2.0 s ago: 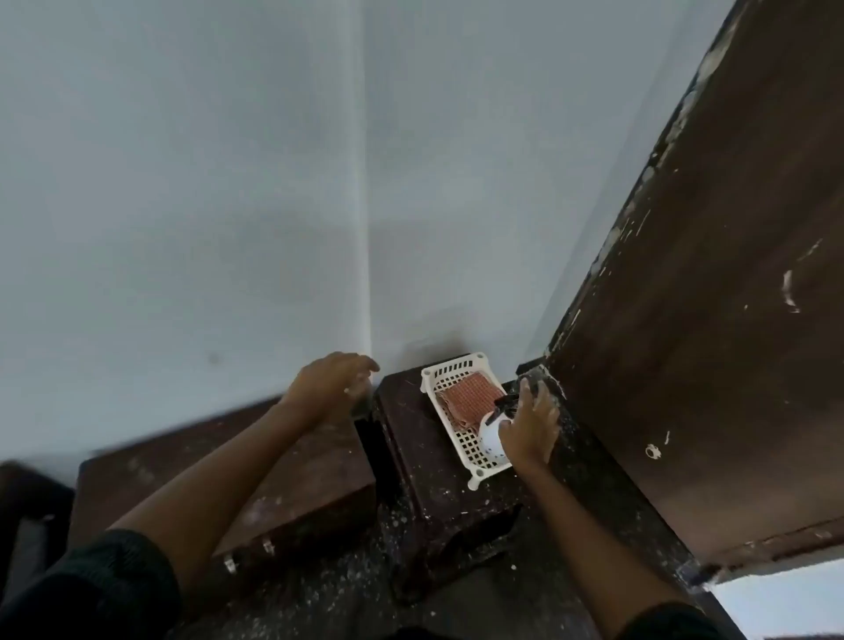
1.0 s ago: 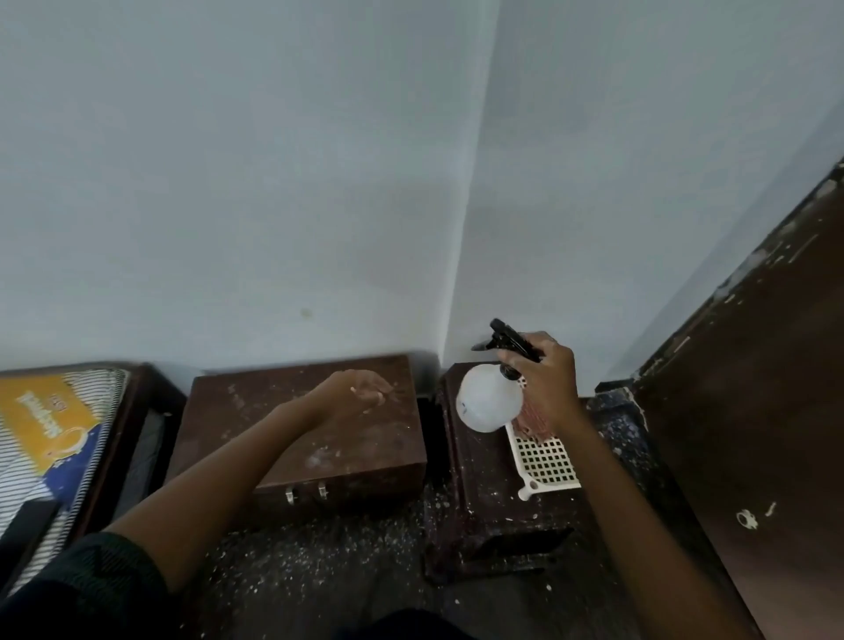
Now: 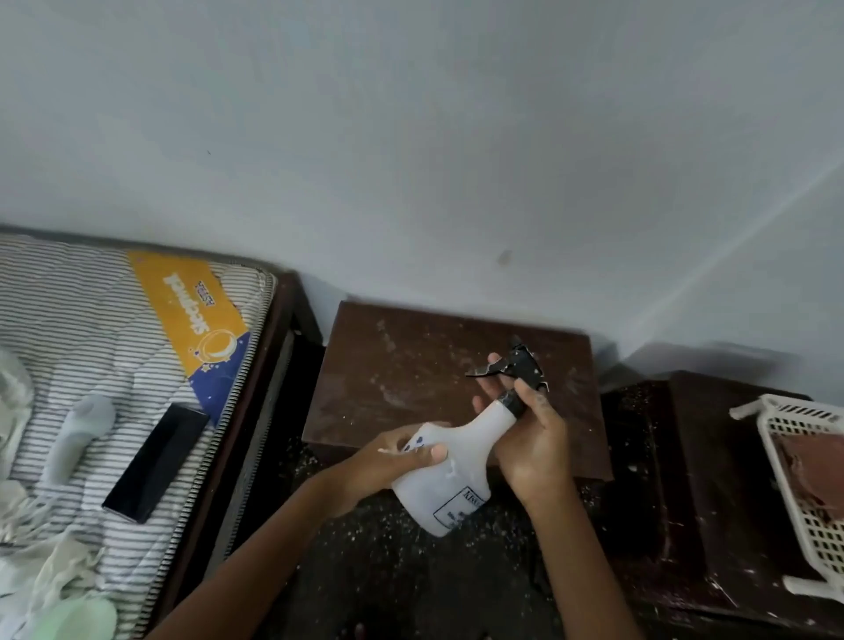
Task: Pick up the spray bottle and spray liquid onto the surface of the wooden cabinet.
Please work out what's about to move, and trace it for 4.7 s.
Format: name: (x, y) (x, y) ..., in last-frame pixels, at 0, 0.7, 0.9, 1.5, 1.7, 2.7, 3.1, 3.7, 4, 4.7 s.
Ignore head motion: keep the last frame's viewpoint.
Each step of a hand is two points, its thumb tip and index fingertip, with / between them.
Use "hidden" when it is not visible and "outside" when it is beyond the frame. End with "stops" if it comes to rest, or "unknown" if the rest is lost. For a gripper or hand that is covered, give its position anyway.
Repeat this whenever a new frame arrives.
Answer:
white spray bottle with black trigger: (459, 455) (564, 541) (590, 552) (600, 578) (582, 580) (551, 528) (527, 510) (504, 504) (501, 510) (486, 546)
left hand: (452, 452)/(460, 431) (437, 472)/(433, 431) (406, 477)/(398, 427) (403, 471)/(389, 444) (402, 466)/(388, 445) (405, 466)/(383, 452) (410, 468)/(382, 460) (405, 473)/(383, 451) (404, 474)/(386, 441) (398, 495)/(389, 443)
right hand: (508, 380)/(496, 363) (597, 456)/(582, 459) (621, 464)/(604, 467) (607, 494)/(595, 498) (578, 492)/(569, 506) (541, 448)/(540, 468) (507, 442)/(505, 440) (459, 435)/(460, 446) (445, 452)/(443, 459) (434, 477)/(435, 484)

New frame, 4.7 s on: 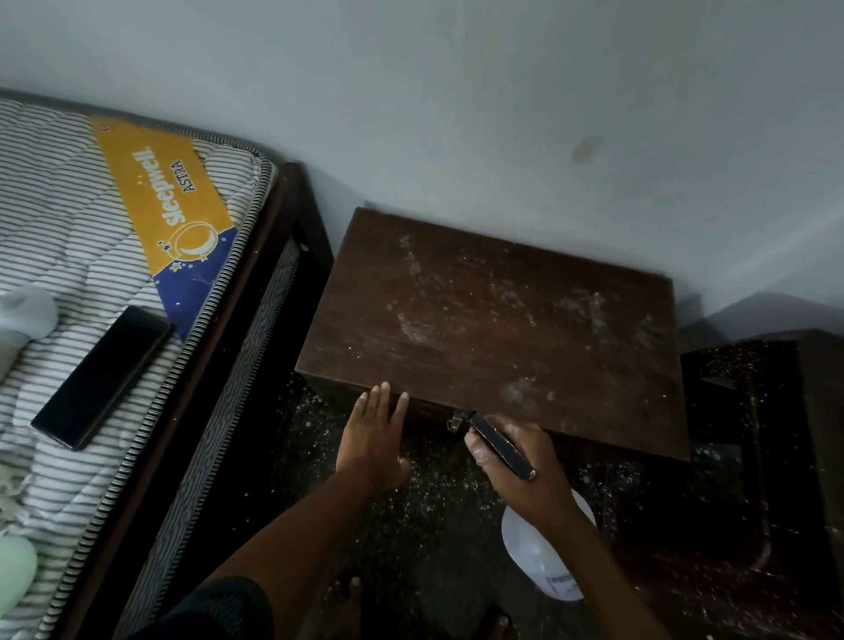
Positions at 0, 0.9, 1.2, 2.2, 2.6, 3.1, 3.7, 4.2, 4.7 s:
white spray bottle with black trigger: (534, 538) outside outside outside outside outside outside outside (537, 616)
left hand: (409, 450)/(402, 385) (426, 436)/(429, 382) (420, 438)/(425, 384) (395, 428)/(410, 394) (415, 418)/(427, 385) (402, 420)/(408, 385) (402, 420)/(409, 385) (406, 422)/(415, 386) (406, 426)/(415, 390)
right hand: (466, 435)/(466, 444) (680, 554)/(673, 555) (720, 565)/(703, 585) (538, 593)/(539, 577) (549, 575)/(550, 572) (632, 598)/(620, 598) (594, 574)/(586, 578) (558, 554)/(555, 569) (519, 532)/(517, 538)

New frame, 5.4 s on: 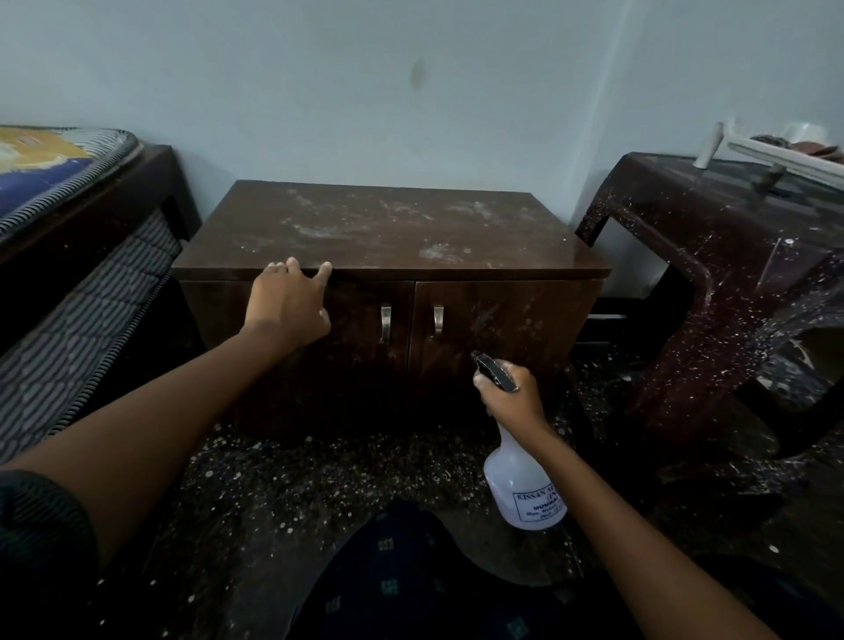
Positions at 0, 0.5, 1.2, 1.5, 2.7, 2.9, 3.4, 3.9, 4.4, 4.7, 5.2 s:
white spray bottle with black trigger: (520, 468) (537, 441) (539, 443) (496, 441) (394, 430) (381, 441) (328, 454) (356, 473) (400, 437) (406, 445) (453, 451)
left hand: (323, 304)/(327, 254) (324, 308)/(329, 253) (318, 312)/(319, 256) (245, 308)/(239, 253) (141, 307)/(182, 249) (142, 306)/(180, 247) (137, 303)/(177, 246) (129, 307)/(174, 247) (131, 308)/(173, 247) (135, 311)/(177, 250) (141, 308)/(175, 248)
right hand: (478, 376)/(479, 389) (532, 339)/(524, 347) (507, 354)/(502, 350) (456, 347)/(454, 358) (350, 342)/(346, 345) (341, 341)/(339, 351) (277, 366)/(270, 371) (277, 404)/(281, 402) (284, 432)/(292, 424) (295, 439)/(308, 438) (348, 442)/(351, 437)

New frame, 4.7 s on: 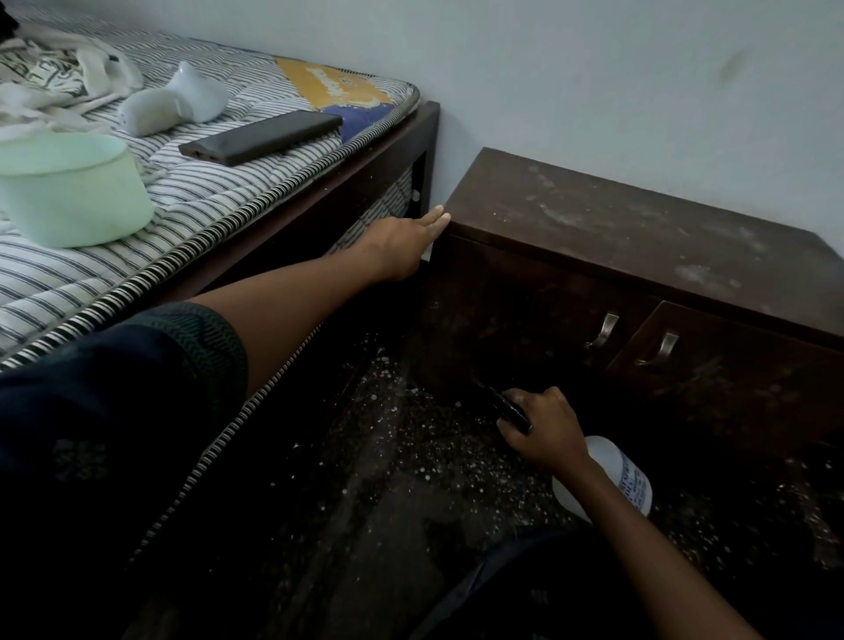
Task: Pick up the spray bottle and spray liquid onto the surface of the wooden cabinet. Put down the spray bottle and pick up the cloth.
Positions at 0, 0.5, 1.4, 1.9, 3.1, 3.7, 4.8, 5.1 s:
white spray bottle with black trigger: (609, 467) (654, 496) (668, 543) (663, 521) (675, 534) outside hidden hidden
left hand: (404, 248)/(449, 204) (407, 247)/(447, 202) (427, 247)/(452, 207) (447, 237)/(443, 228) (448, 232)/(436, 237) (520, 203)/(498, 200) unknown
right hand: (498, 411)/(500, 413) (538, 435)/(535, 430) (618, 433)/(621, 440) (647, 404)/(643, 419) (664, 424)/(661, 414) outside unknown

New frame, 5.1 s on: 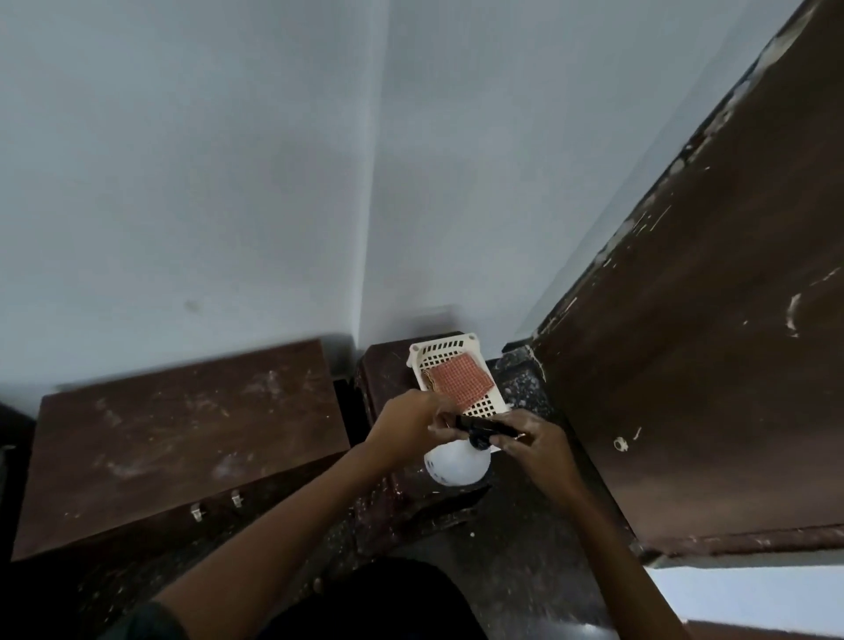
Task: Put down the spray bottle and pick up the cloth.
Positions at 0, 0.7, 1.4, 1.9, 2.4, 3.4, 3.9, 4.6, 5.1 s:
white spray bottle with black trigger: (460, 457) (496, 415) (481, 425) stops
red checked cloth: (459, 379) (459, 379) (445, 384) (460, 385) (437, 298) (105, 454) (154, 388) (255, 409) (299, 437)
left hand: (468, 430)/(464, 419) (455, 372)/(464, 369) (416, 393)/(429, 382) (408, 404)/(428, 388) (403, 366)/(413, 350) outside (76, 375)/(73, 353) (222, 395)/(222, 399) (272, 418)/(269, 417)
right hand: (491, 441)/(485, 423) (513, 400)/(501, 391) (463, 369)/(461, 364) (472, 366)/(473, 369) (449, 282)/(437, 272) (156, 407)/(149, 381) (200, 349)/(193, 332) (275, 374)/(272, 377) (312, 413)/(309, 404)

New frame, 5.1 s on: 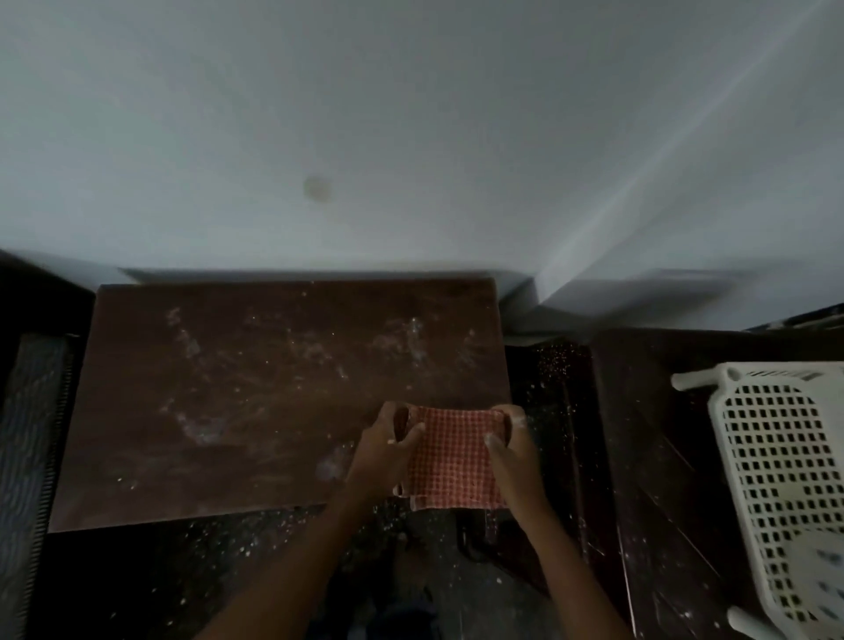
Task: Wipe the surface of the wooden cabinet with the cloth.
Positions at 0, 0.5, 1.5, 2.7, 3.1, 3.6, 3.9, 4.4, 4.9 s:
red checked cloth: (455, 457) (460, 434) (469, 441) (462, 341) (439, 403) (424, 306) (441, 378) (476, 295) (486, 377)
left hand: (421, 418)/(411, 407) (342, 414)/(306, 373) (337, 414)/(298, 367) (335, 415)/(295, 367) (335, 413)/(293, 367) (335, 414)/(294, 367) (343, 402)/(295, 369) (339, 414)/(297, 368) (336, 415)/(297, 370)
right hand: (487, 429)/(484, 409) (456, 444)/(484, 422) (433, 448)/(475, 424) (412, 346)/(453, 317) (409, 436)/(420, 386) (388, 323)/(405, 285) (407, 401)/(426, 360) (452, 309)/(478, 281) (449, 393)/(479, 361)

